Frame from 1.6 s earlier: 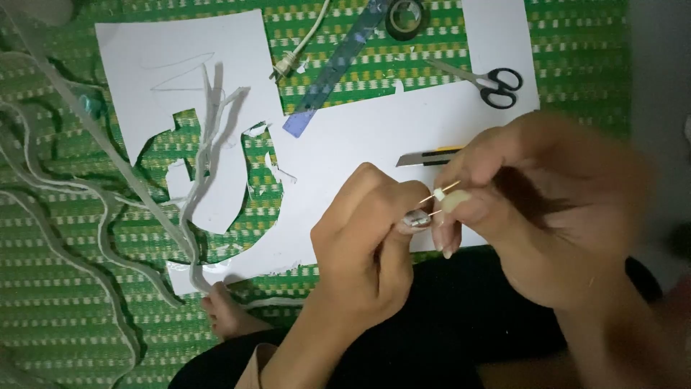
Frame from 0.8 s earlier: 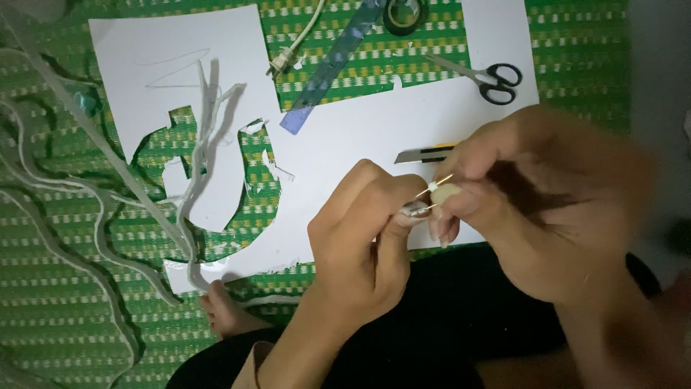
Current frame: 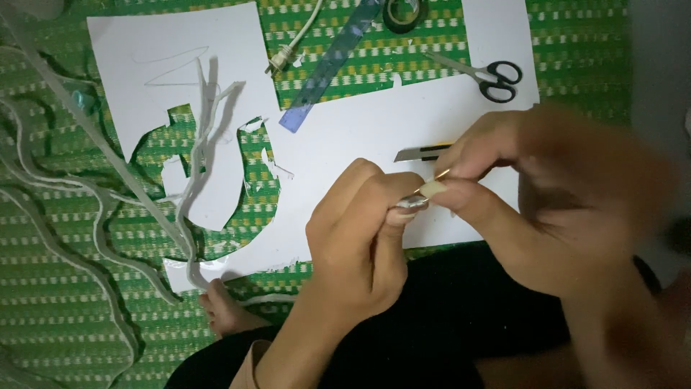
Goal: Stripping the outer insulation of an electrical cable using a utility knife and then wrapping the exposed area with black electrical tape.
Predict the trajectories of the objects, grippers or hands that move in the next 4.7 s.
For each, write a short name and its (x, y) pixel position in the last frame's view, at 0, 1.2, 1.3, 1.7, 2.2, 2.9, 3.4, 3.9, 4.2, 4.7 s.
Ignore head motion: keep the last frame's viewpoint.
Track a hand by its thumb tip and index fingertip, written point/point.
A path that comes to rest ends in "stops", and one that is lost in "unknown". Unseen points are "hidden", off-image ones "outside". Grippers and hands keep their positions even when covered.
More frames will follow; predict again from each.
small white two-pin connector: (433, 186) (471, 180) (462, 182) (441, 190) (432, 191) (429, 191) (426, 191) (424, 183) (420, 183) (417, 185)
left hand: (412, 194)/(427, 194) (406, 195)/(419, 197) (406, 196)/(420, 197) (409, 196)/(423, 195) (407, 199)/(424, 200) (408, 198)/(422, 204) (407, 199)/(420, 206) (405, 191)/(417, 194) (407, 195)/(417, 192) (405, 199)/(416, 202)
right hand: (433, 187)/(464, 163) (476, 197)/(469, 174) (471, 197)/(456, 181) (444, 187)/(439, 176) (436, 189)/(443, 180) (435, 187)/(442, 178) (429, 188)/(436, 176) (427, 181)/(439, 169) (427, 187)/(441, 185) (426, 190)/(433, 182)

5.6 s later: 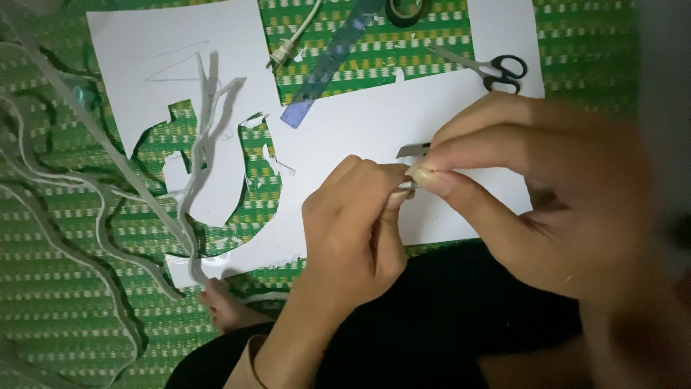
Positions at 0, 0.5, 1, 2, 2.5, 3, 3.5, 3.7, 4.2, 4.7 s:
white flat cable (LED strip): (405, 185) (409, 187) (413, 188) (545, 372) (501, 354) (479, 337) (510, 353) (542, 388) (458, 377) (384, 271)
small white two-pin connector: (415, 173) (419, 174) (424, 180) (559, 367) outside (539, 383) outside outside (498, 335) (427, 219)
left hand: (400, 187)/(412, 188) (407, 192)/(419, 192) (400, 197)/(417, 196) (547, 386)/(536, 377) (487, 358)/(510, 354) (477, 335)/(490, 340) (508, 352)/(514, 357) outside outside/(487, 334) (328, 269)/(418, 250)
right hand: (422, 182)/(430, 167) (424, 174)/(447, 160) (428, 179)/(439, 181) (554, 354)/(586, 378) outside (528, 367)/outside (565, 384)/outside outside (506, 299)/(544, 293) (447, 211)/(461, 223)

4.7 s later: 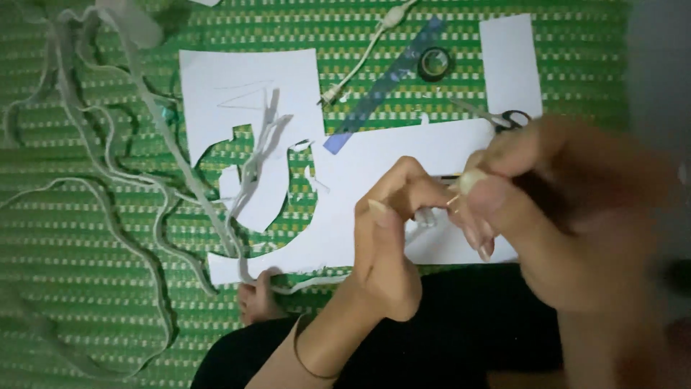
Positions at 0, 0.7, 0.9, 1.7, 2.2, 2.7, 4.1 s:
white flat cable (LED strip): (423, 218) (432, 199) (438, 199) (426, 210) (433, 209) (431, 207) (433, 198)
small white two-pin connector: (462, 191) (476, 187) (472, 178) (461, 208) (460, 209) (459, 207) (453, 200)
left hand: (380, 198)/(452, 214) (415, 185)/(426, 200) (424, 186)/(428, 199) (410, 185)/(436, 205) (417, 185)/(440, 205) (416, 183)/(439, 200) (417, 189)/(416, 199)
right hand: (480, 187)/(493, 192) (485, 174)/(501, 202) (483, 169)/(489, 193) (471, 198)/(490, 218) (463, 201)/(490, 221) (456, 195)/(493, 221) (448, 190)/(484, 201)

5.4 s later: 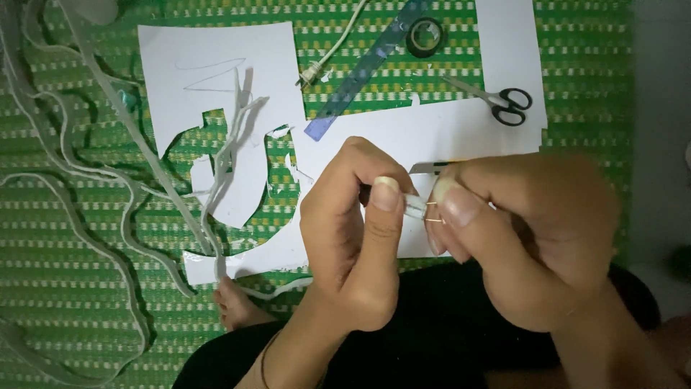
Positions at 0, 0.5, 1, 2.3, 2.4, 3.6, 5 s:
white flat cable (LED strip): (413, 206) (411, 203) (409, 199) (414, 192) stops
small white two-pin connector: (442, 212) (439, 209) (438, 201) (439, 192) (438, 192) (429, 199) (428, 192)
left hand: (393, 189)/(406, 202) (388, 181)/(408, 197) (386, 175)/(409, 195) (394, 175)/(400, 193) stops
right hand: (457, 196)/(452, 247) (456, 197)/(441, 218) (444, 187)/(463, 256) (445, 182)/(467, 253) (446, 184)/(470, 254) (433, 189)/(450, 262) (442, 181)/(453, 259)

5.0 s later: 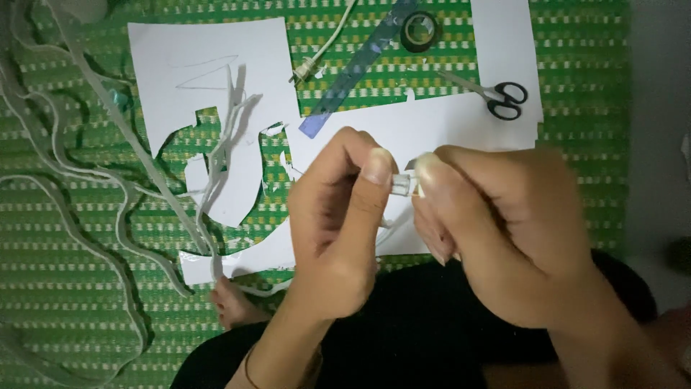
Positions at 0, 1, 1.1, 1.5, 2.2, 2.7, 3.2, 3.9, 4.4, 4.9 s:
white flat cable (LED strip): (399, 185) (406, 183) (410, 180) (429, 171) (443, 182) (443, 196) (424, 209) (434, 209) (433, 200) (426, 204)
small white two-pin connector: (419, 185) (417, 169) (422, 167) (452, 154) (464, 172) (477, 187) (453, 208) (454, 205) (451, 198) (445, 203)
left hand: (382, 166)/(390, 187) (390, 162)/(417, 227) (399, 165)/(423, 219) (419, 189)/(452, 182) (420, 195)/(439, 208) (428, 204)/(446, 199) (412, 198)/(439, 210) (415, 203)/(429, 234) (414, 199)/(428, 224) (408, 199)/(423, 231)
right hand: (432, 173)/(445, 251) (428, 183)/(435, 166) (424, 179)/(433, 159) (448, 183)/(462, 157) (489, 152)/(470, 164) (482, 174)/(491, 198) (457, 206)/(470, 212) (463, 204)/(493, 238) (456, 194)/(481, 225) (446, 204)/(489, 245)

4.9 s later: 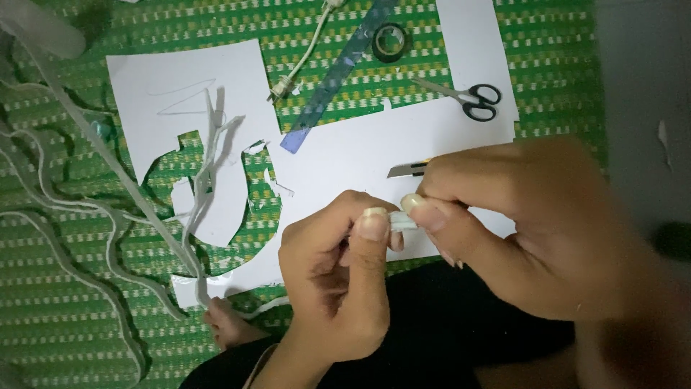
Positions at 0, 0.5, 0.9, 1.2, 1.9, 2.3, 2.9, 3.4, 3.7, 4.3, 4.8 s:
white flat cable (LED strip): (399, 220) (405, 217) (394, 213) (395, 212) (391, 206) (385, 204) (382, 200) (316, 194) (319, 225) (351, 242) (378, 234)
small white two-pin connector: (419, 216) (419, 211) (417, 204) (417, 205) (406, 201) (397, 199) (396, 188) (317, 180) (299, 160) (311, 171) (319, 177)
left hand: (380, 217)/(399, 247) (391, 216)/(398, 250) (377, 211)/(381, 259) (381, 209)/(379, 259) (382, 206)/(388, 242) (378, 202)/(384, 240) (366, 208)/(391, 208) (313, 203)/(333, 201) (308, 192)/(325, 181) (321, 193)/(355, 197) (346, 193)/(359, 205)
right hand: (420, 217)/(466, 255) (426, 211)/(473, 256) (455, 192)/(450, 249) (420, 205)/(463, 251) (412, 203)/(450, 248) (404, 199)/(430, 246) (444, 151)/(460, 193) (457, 179)/(466, 160) (471, 181)/(471, 157) (469, 179)/(458, 153) (424, 129)/(419, 100)

